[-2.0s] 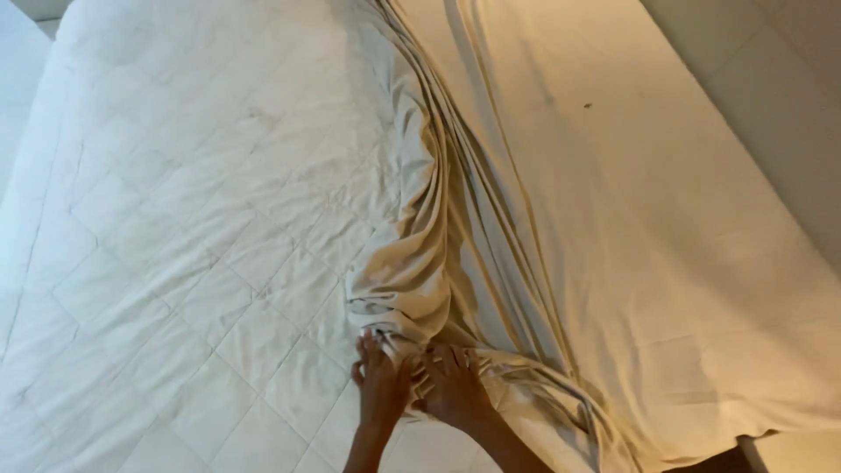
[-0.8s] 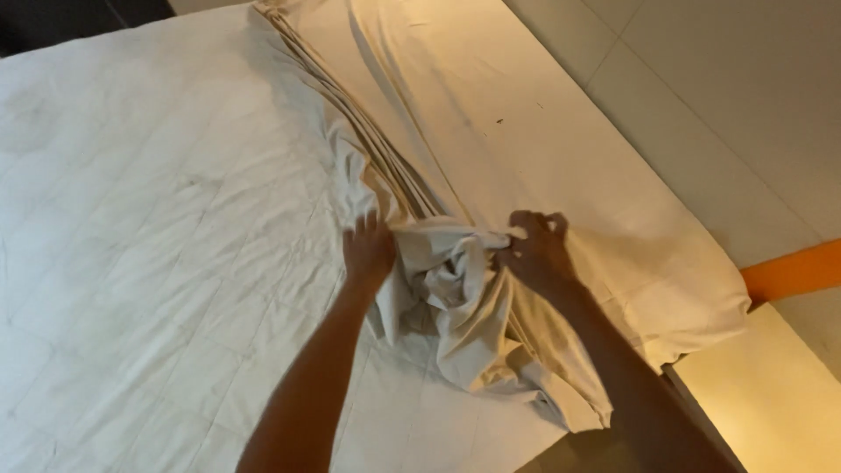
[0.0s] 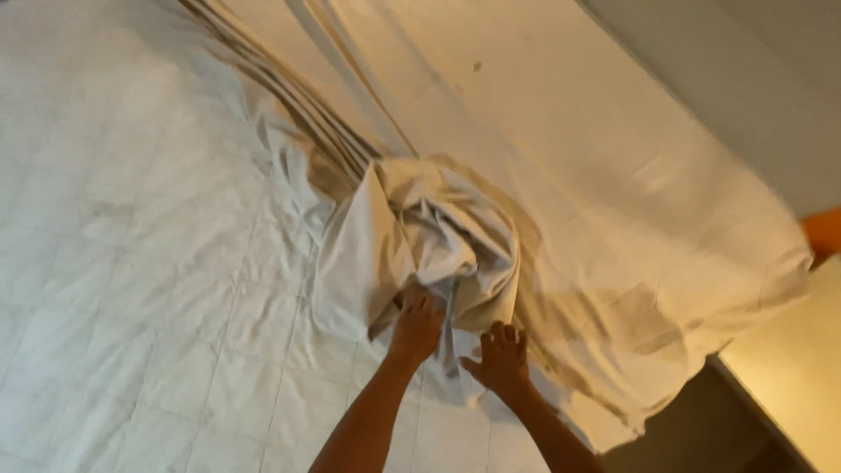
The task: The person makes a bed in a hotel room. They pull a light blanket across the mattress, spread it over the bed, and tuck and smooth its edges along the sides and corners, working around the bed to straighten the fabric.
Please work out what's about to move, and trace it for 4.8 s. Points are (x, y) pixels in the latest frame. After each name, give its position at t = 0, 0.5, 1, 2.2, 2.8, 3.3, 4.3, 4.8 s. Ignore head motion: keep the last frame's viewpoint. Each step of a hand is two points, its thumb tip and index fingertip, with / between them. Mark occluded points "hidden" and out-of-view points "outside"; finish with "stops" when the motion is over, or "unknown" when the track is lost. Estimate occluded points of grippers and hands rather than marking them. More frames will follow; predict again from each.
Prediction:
beige bed sheet: (467, 197) (472, 251) (476, 267) (484, 286) (487, 294) (497, 297) (494, 293) (479, 282)
left hand: (435, 328)/(433, 317) (450, 350)/(448, 345) (435, 368)/(437, 363) (483, 394)/(479, 381) (521, 432)/(522, 413) (528, 444)/(527, 416) (504, 396)/(497, 385) (466, 382)/(447, 368)
right hand: (462, 361)/(482, 334) (466, 363)/(467, 357) (453, 384)/(453, 378) (530, 430)/(537, 410) (542, 448)/(546, 436) (550, 440)/(555, 428) (522, 425)/(519, 409) (497, 400)/(497, 397)

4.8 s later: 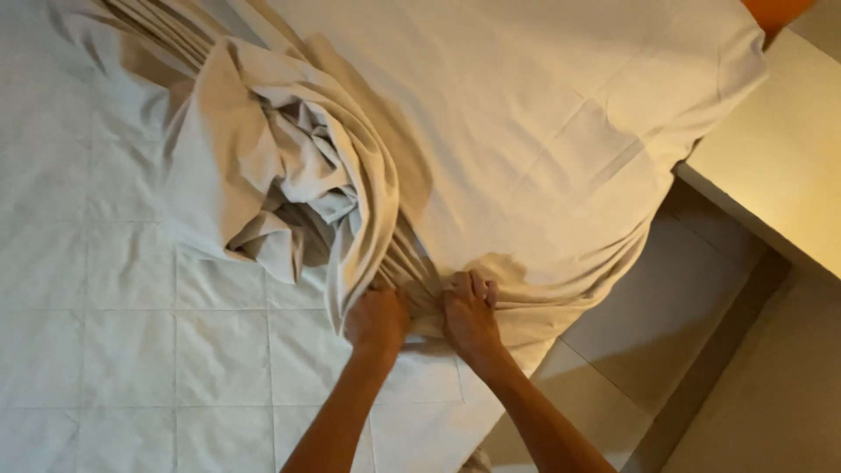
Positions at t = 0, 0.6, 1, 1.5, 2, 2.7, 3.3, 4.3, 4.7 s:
beige bed sheet: (388, 158) (385, 139) (368, 137) (344, 123) (315, 147) (293, 150) (267, 173) (265, 163) (347, 161)
left hand: (403, 294)/(376, 284) (409, 292)/(402, 281) (390, 311)/(385, 298) (309, 305)/(294, 282) (298, 324)/(269, 282) (268, 340)/(240, 317) (209, 339)/(171, 303) (195, 341)/(175, 295) (321, 290)/(322, 267)
right hand: (446, 306)/(446, 302) (429, 304)/(425, 283) (404, 290)/(408, 280) (319, 271)/(331, 258) (282, 433)/(277, 406) (266, 272)/(288, 242) (237, 379)/(226, 359) (206, 362)/(205, 310) (351, 316)/(351, 293)

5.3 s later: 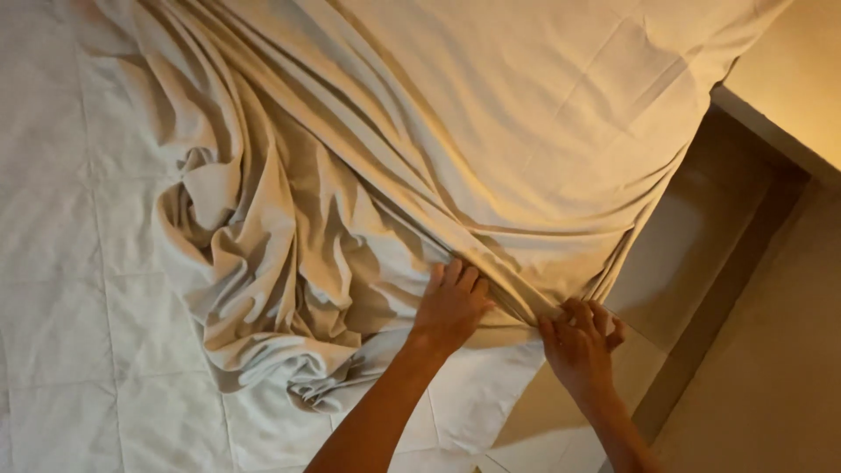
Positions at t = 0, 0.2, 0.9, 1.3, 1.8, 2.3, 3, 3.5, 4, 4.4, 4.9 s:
beige bed sheet: (401, 158) (400, 161) (414, 165) (416, 163) (411, 161) (420, 147) (412, 140) (421, 144) (426, 155) (415, 165) (409, 178)
left hand: (490, 308)/(477, 281) (451, 283)/(452, 252) (421, 274)/(430, 246) (437, 283)/(445, 261) (450, 278)/(448, 264) (417, 328)/(423, 305) (400, 244)/(401, 229) (384, 289)/(385, 278) (391, 296)/(390, 285) (475, 318)/(477, 294) (502, 339)/(500, 331)
right hand: (543, 322)/(552, 323) (514, 306)/(522, 291) (479, 309)/(486, 301) (552, 319)/(558, 304) (543, 331)/(547, 321) (430, 279)/(441, 248) (440, 249)/(437, 241) (434, 297)/(425, 270) (446, 304)/(444, 292) (549, 319)/(556, 293) (560, 345)/(553, 337)

